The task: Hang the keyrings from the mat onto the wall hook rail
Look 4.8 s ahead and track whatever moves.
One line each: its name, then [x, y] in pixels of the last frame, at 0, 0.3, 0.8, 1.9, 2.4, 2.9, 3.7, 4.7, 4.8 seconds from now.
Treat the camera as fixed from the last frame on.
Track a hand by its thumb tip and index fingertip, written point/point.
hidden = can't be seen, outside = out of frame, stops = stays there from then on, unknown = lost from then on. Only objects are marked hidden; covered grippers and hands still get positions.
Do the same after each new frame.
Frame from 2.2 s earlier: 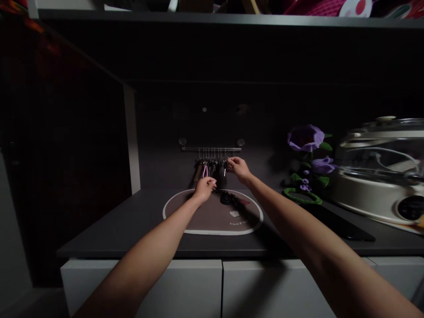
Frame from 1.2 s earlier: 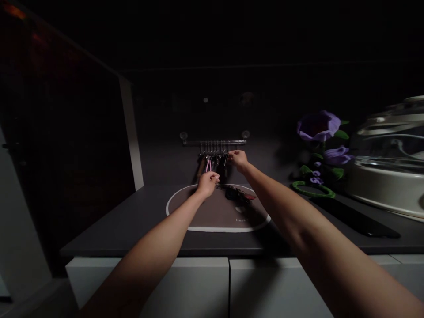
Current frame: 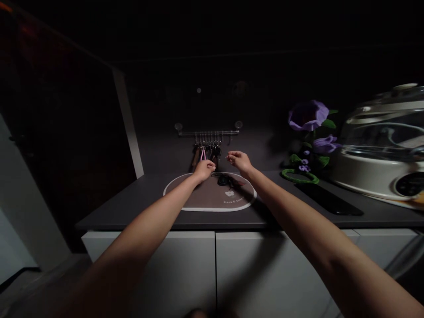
keyring with black and green tag: [226, 181] [226, 181] [227, 180] [219, 171] [219, 167] [219, 166] [225, 172] [221, 170] [221, 170]
left hand: [214, 168]/[216, 167] [224, 177]/[220, 174] [227, 184]/[223, 183] [212, 160]/[213, 164] [208, 156]/[212, 158] [208, 157]/[214, 158] [219, 167]/[220, 163] [222, 163]/[221, 163] [221, 162]/[220, 162]
right hand: [228, 156]/[228, 154] [232, 171]/[231, 168] [232, 174]/[230, 171] [229, 172]/[227, 169] [230, 163]/[228, 164] [228, 163]/[227, 165] [232, 160]/[232, 165] [225, 164]/[225, 164] [225, 163]/[224, 165]

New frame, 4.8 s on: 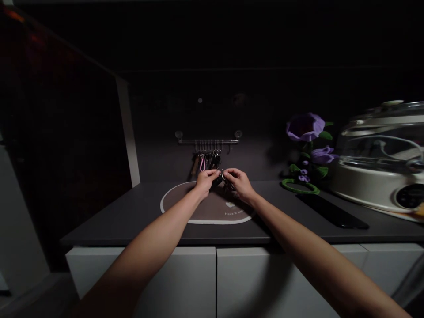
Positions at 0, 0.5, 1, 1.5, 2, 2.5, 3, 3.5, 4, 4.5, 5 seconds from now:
keyring with black and green tag: [221, 179] [221, 172] [226, 163] stops
left hand: [222, 171]/[221, 172] [215, 165]/[214, 164] [212, 168]/[213, 168] [211, 169]/[214, 169] [211, 169]/[214, 170] [216, 173]/[218, 173] [225, 182]/[228, 181] [231, 194]/[232, 196] [230, 194]/[230, 195] [226, 184]/[227, 185] [229, 184]/[229, 186]
right hand: [226, 173]/[224, 174] [224, 161]/[225, 164] [229, 150]/[230, 153] [226, 148]/[226, 151] [227, 151]/[226, 153] [230, 156]/[228, 153] [235, 172]/[231, 167] [241, 191]/[236, 192] [236, 191]/[233, 192] [233, 186]/[232, 185] [233, 185]/[234, 185]

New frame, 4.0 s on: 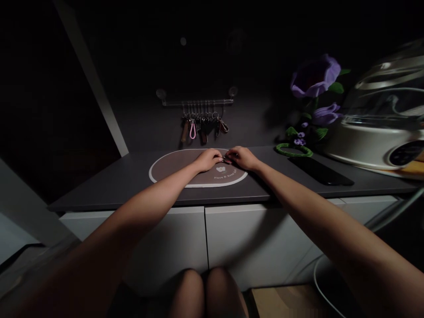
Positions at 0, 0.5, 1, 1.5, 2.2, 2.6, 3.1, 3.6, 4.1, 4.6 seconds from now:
small reddish keyring: [225, 160] [223, 155] [224, 155] [223, 155] [232, 133] [227, 118] [227, 117] [226, 125] [223, 119] [223, 119]
left hand: [222, 159]/[222, 161] [218, 149]/[219, 151] [221, 149]/[221, 151] [221, 148]/[221, 149] [220, 147]/[219, 151] [219, 146]/[218, 151] [218, 146]/[217, 151] [215, 145]/[215, 150] [209, 148]/[200, 128] [191, 171]/[173, 138]
right hand: [229, 156]/[226, 157] [225, 151]/[224, 150] [225, 149]/[227, 150] [226, 148]/[228, 148] [234, 126]/[236, 129] [228, 112]/[230, 114] [227, 114]/[228, 115] [227, 121]/[228, 123] [219, 139]/[222, 128] [216, 170]/[226, 136]

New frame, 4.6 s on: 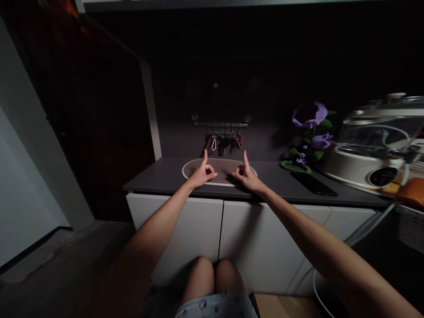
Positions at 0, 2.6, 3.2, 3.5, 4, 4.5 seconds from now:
brown leather strap keyring: [209, 143] [210, 165] hidden hidden hidden hidden
pink loop keyring: [214, 144] [210, 159] [201, 163] [197, 165] stops
keyring with black and green tag: [232, 142] [229, 163] [235, 172] stops
small reddish keyring: [238, 141] [232, 153] [236, 167] hidden hidden hidden
left hand: [217, 174]/[205, 151] [212, 151]/[212, 151] [201, 165]/[206, 159] [211, 155]/[206, 158] [195, 153]/[195, 169] [201, 152]/[198, 167]
right hand: [234, 175]/[242, 152] [234, 146]/[229, 149] [245, 169]/[239, 166] [225, 157]/[224, 159] [235, 155]/[234, 172] [229, 153]/[229, 170]

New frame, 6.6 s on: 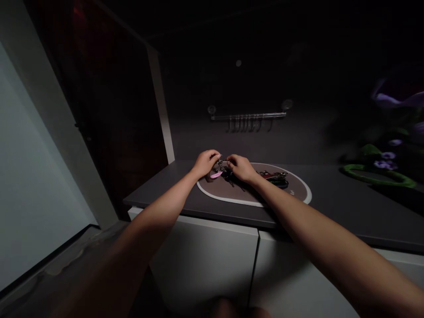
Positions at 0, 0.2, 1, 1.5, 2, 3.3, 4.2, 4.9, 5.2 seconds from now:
brown leather strap keyring: [212, 172] [212, 170] [218, 167] [227, 149] [227, 142] hidden [226, 141] stops
small dark key bunch: [229, 174] [229, 174] [229, 174] [229, 174] [229, 174] [229, 174] [229, 174] [228, 172] [228, 165]
left hand: [220, 155]/[221, 157] [219, 152]/[220, 153] [222, 153]/[222, 154] [227, 135]/[228, 138] [214, 148]/[215, 154] [216, 150]/[216, 155] [221, 166]/[224, 165] [222, 168]/[222, 168] [223, 160]/[221, 161]
right hand: [229, 163]/[225, 161] [229, 160]/[225, 157] [225, 156]/[224, 158] [233, 134]/[235, 140] [233, 125]/[232, 128] unknown

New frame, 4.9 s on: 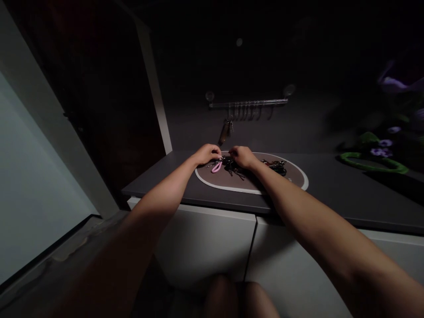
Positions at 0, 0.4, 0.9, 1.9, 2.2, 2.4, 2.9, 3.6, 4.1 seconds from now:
small dark key bunch: [228, 161] [228, 154] [226, 147] [226, 149] [226, 149] [227, 147] [227, 145] stops
left hand: [221, 157]/[221, 158] [222, 150]/[220, 150] [218, 140]/[215, 142] [219, 140]/[217, 142] [218, 140]/[216, 141] [218, 142]/[217, 142] [223, 143]/[223, 142] [227, 142]/[227, 142] [228, 141]/[228, 141]
right hand: [232, 155]/[228, 154] [232, 155]/[228, 154] [230, 146]/[227, 144] [227, 146]/[226, 146] [230, 145]/[227, 145] [231, 143]/[228, 144] [230, 141]/[229, 142] stops

